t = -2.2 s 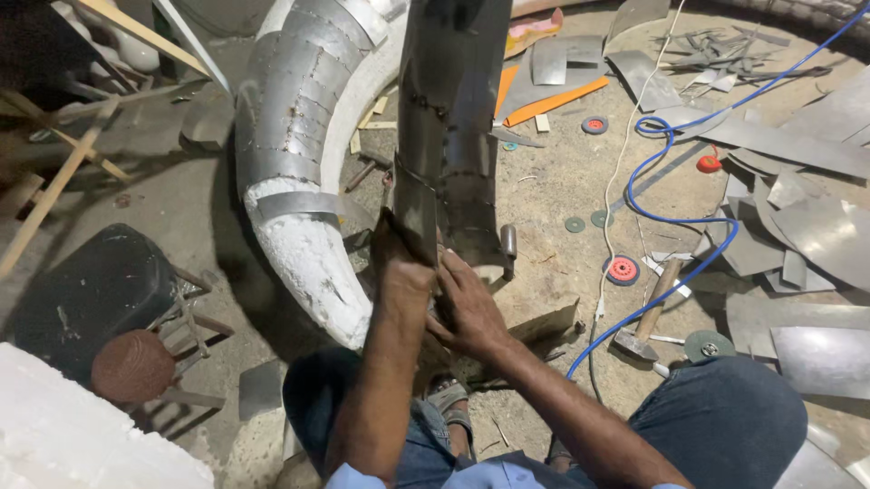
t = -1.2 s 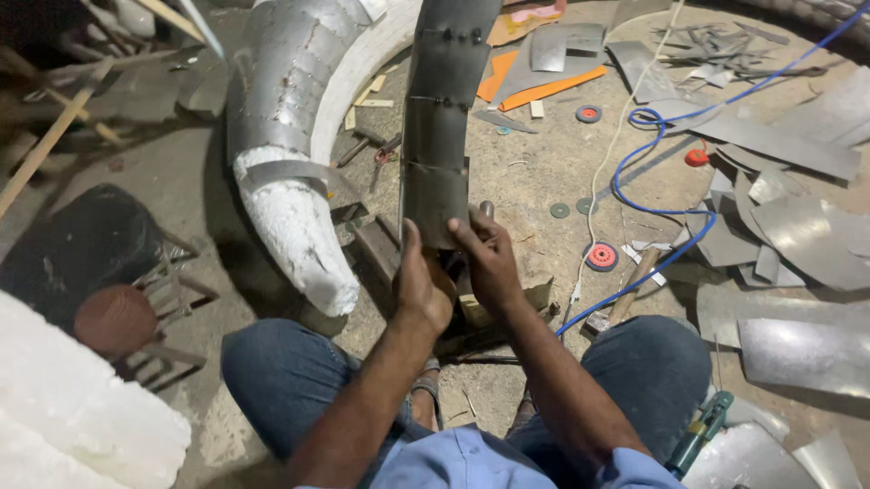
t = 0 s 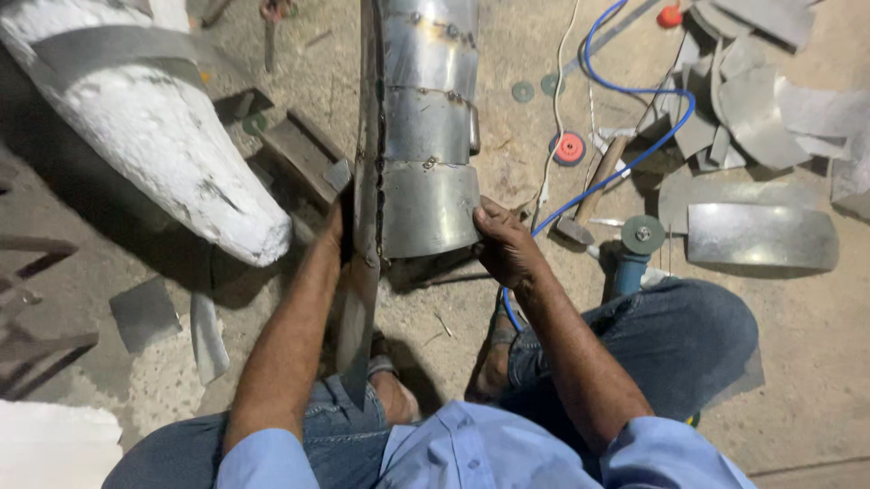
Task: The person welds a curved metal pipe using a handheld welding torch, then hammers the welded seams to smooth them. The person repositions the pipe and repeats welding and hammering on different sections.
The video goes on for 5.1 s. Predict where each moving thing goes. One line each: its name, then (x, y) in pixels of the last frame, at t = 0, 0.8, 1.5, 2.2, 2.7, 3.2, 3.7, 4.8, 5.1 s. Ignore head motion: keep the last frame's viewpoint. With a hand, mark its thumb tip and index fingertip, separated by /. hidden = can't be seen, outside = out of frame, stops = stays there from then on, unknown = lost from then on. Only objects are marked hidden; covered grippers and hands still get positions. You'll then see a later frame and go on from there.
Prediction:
curved welded sheet-metal pipe section: (419, 109) (459, 199) (444, 225) (427, 217) (459, 188) (454, 184) (458, 190) (448, 193) (449, 195)
small wooden-handled hammer: hidden hidden hidden (551, 232) (556, 175) (558, 143) (572, 140) (578, 150) (568, 144)
left hand: (359, 168)/(384, 177) (395, 234)/(414, 234) (406, 249)/(417, 253) (387, 245)/(408, 244) (424, 233)/(445, 236) (427, 231)/(450, 237) (424, 237)/(447, 242) (425, 230)/(450, 238) (426, 227)/(453, 235)
right hand: (478, 210)/(454, 198) (514, 267)/(505, 250) (485, 230)/(483, 230) (539, 222)/(541, 224) (564, 222)/(559, 207) (581, 205)/(584, 163) (582, 205)/(590, 167) (578, 213)/(593, 178) (580, 214)/(589, 180)

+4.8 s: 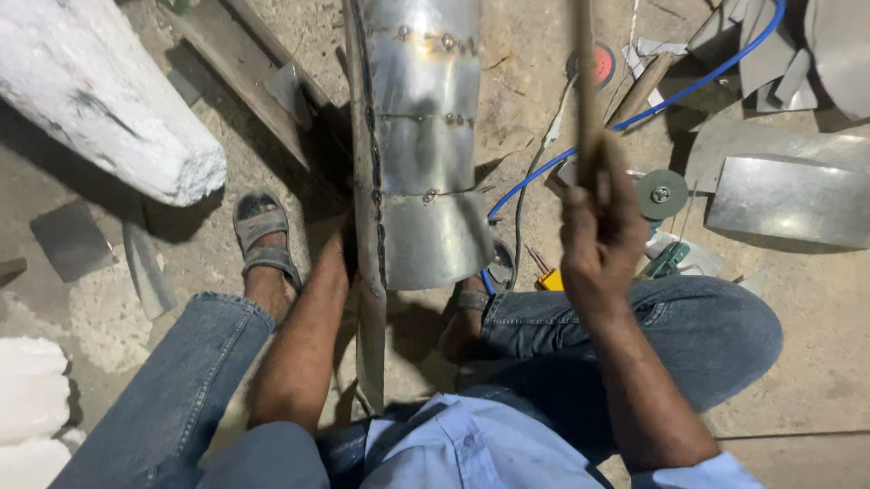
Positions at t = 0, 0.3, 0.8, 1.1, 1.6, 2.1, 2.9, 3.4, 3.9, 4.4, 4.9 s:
curved welded sheet-metal pipe section: (413, 125) (415, 128) (431, 126) (438, 129) (438, 119) (429, 132) hidden hidden hidden hidden (421, 149)
small wooden-handled hammer: (585, 95) (573, 81) (509, 101) (557, 84) (561, 55) (519, 74) (535, 82) (548, 161) (725, 108) (525, 94) (663, 94)
right hand: (567, 192)/(599, 142) (571, 191)/(594, 141) (548, 195)/(552, 141) (573, 169)/(584, 110) (573, 150)/(575, 83) (561, 168)/(559, 109) (551, 187)/(563, 139) (556, 236)/(572, 194) (568, 192)/(587, 131) (559, 201)/(557, 141) (619, 188)/(684, 137)

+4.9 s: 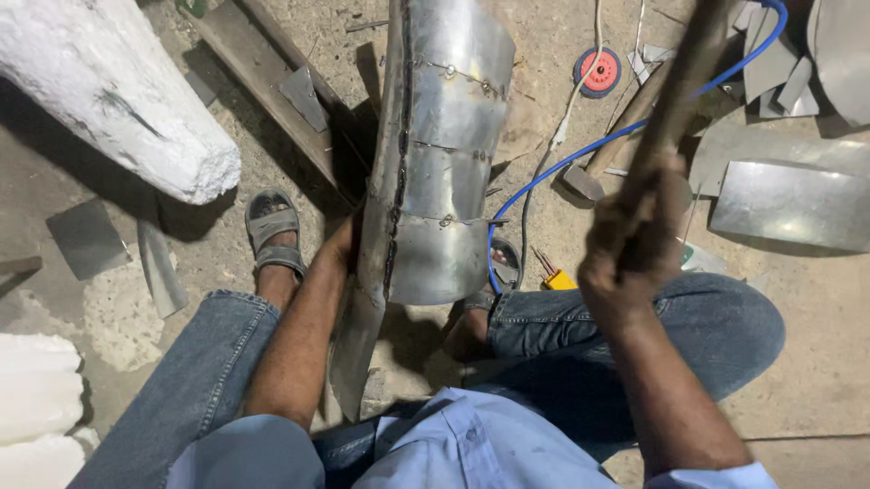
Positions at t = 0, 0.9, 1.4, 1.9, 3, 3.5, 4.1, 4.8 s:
curved welded sheet-metal pipe section: (432, 152) (413, 173) (416, 170) (418, 144) (422, 120) (421, 121) (422, 123) (427, 127)
small wooden-handled hammer: (676, 102) (560, 93) (509, 125) (544, 123) (548, 130) (767, 194) (541, 110) (529, 126)
left hand: (372, 186)/(396, 195) (370, 183)/(392, 194) (359, 191)/(383, 201) (355, 195)/(379, 205) (365, 187)/(389, 197) (364, 185)/(389, 195) (374, 179)/(400, 188) (388, 189)/(414, 196)
right hand: (632, 191)/(696, 143) (578, 196)/(598, 143) (550, 221)/(549, 161) (568, 222)/(585, 179) (559, 217)/(576, 170) (608, 192)/(653, 135) (563, 195)/(578, 148) (558, 207)/(580, 152)

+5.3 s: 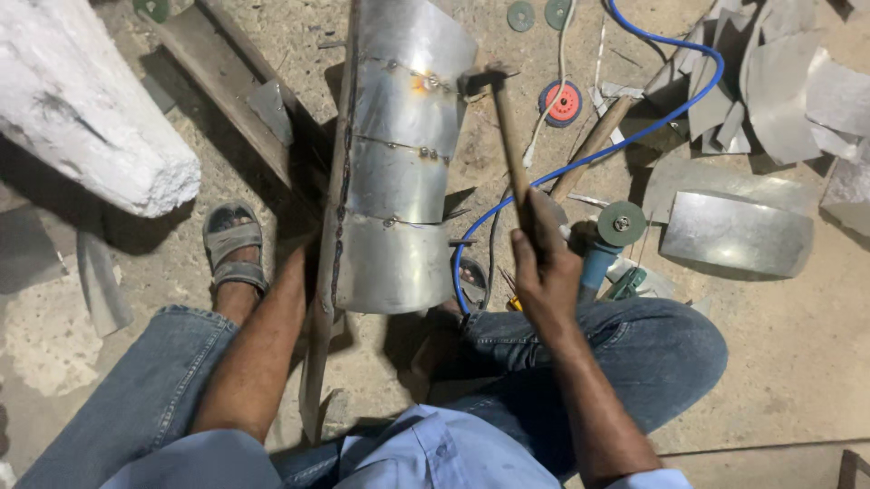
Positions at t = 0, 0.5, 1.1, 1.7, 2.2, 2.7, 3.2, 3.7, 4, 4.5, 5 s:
curved welded sheet-metal pipe section: (394, 152) (380, 154) (403, 156) (399, 162) (403, 166) (392, 165) (402, 165) (390, 169) (384, 174) (372, 162) (368, 154)
small wooden-handled hammer: (514, 160) (626, 180) (498, 178) (583, 126) (658, 178) (518, 149) (677, 119) (516, 154) (506, 179) (756, 319) (494, 191)
left hand: (362, 206)/(387, 213) (360, 211)/(385, 219) (343, 206)/(368, 215) (346, 212)/(372, 220) (350, 214)/(375, 222) (343, 208)/(368, 217) (333, 220)/(363, 226) (353, 215)/(376, 225) (360, 217)/(380, 229) (343, 218)/(361, 231) (334, 206)/(354, 217)
right hand: (521, 237)/(546, 201) (587, 257)/(626, 218) (510, 249)/(527, 210) (567, 239)/(599, 197) (588, 245)/(656, 199) (532, 246)/(547, 199) (564, 226)/(596, 174) (525, 241)/(545, 206) (507, 259)/(530, 231) (677, 297)/(651, 280) (489, 249)/(489, 260)

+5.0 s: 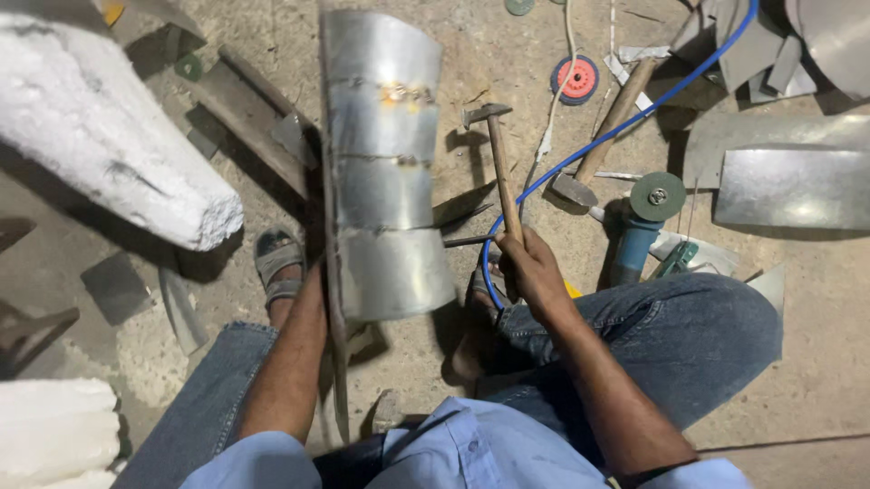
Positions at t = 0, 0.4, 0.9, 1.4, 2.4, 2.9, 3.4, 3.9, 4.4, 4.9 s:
curved welded sheet-metal pipe section: (381, 163) (393, 191) (387, 225) (392, 198) (384, 221) (385, 212) (367, 213) (383, 199) (369, 202) (401, 197)
small wooden-handled hammer: (503, 179) (494, 185) (487, 189) (541, 171) (545, 160) (765, 187) (541, 160) (549, 180) (557, 197) (534, 160)
left hand: (353, 217)/(378, 224) (329, 215)/(359, 218) (335, 254)/(364, 248) (357, 204)/(394, 204) (365, 222)/(399, 226) (363, 221)/(398, 223) (350, 227)/(386, 227) (361, 222)/(395, 225) (349, 218)/(384, 223) (362, 227)/(394, 236)
right hand: (505, 237)/(508, 249) (492, 229)/(496, 238) (477, 233)/(480, 237) (532, 239)/(523, 243) (557, 226)/(550, 250) (728, 224)/(674, 232) (552, 228)/(546, 248) (823, 298)/(745, 255) (551, 252)/(545, 275) (536, 230)/(531, 248)

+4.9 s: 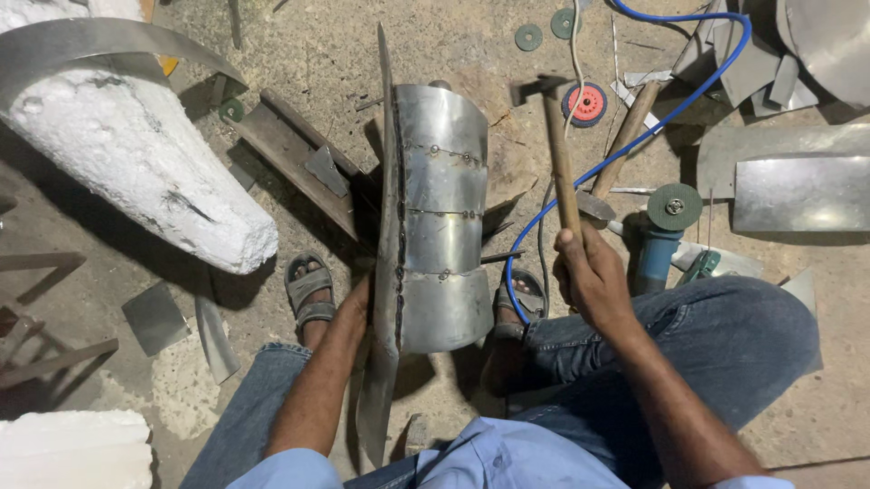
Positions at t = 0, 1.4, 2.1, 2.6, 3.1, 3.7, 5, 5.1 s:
curved welded sheet-metal pipe section: (430, 217) (412, 228) (409, 231) (374, 199) (213, 163) (278, 202) (277, 97) (272, 115)
small wooden-handled hammer: (561, 170) (516, 189) (560, 200) (494, 184) (500, 210) (521, 194) (509, 286) (509, 286)
left hand: (394, 246)/(423, 255) (394, 239)/(423, 249) (389, 238)/(419, 243) (326, 237)/(369, 231) (181, 278)/(242, 221) (251, 304)/(271, 272) (258, 174)/(339, 79) (277, 186)/(340, 95)
right hand: (568, 234)/(563, 255) (540, 243)/(543, 265) (532, 253)/(533, 261) (492, 232)/(504, 226) (474, 303)/(477, 272) (515, 242)/(522, 225) (593, 191)/(668, 98) (575, 166)/(634, 81)

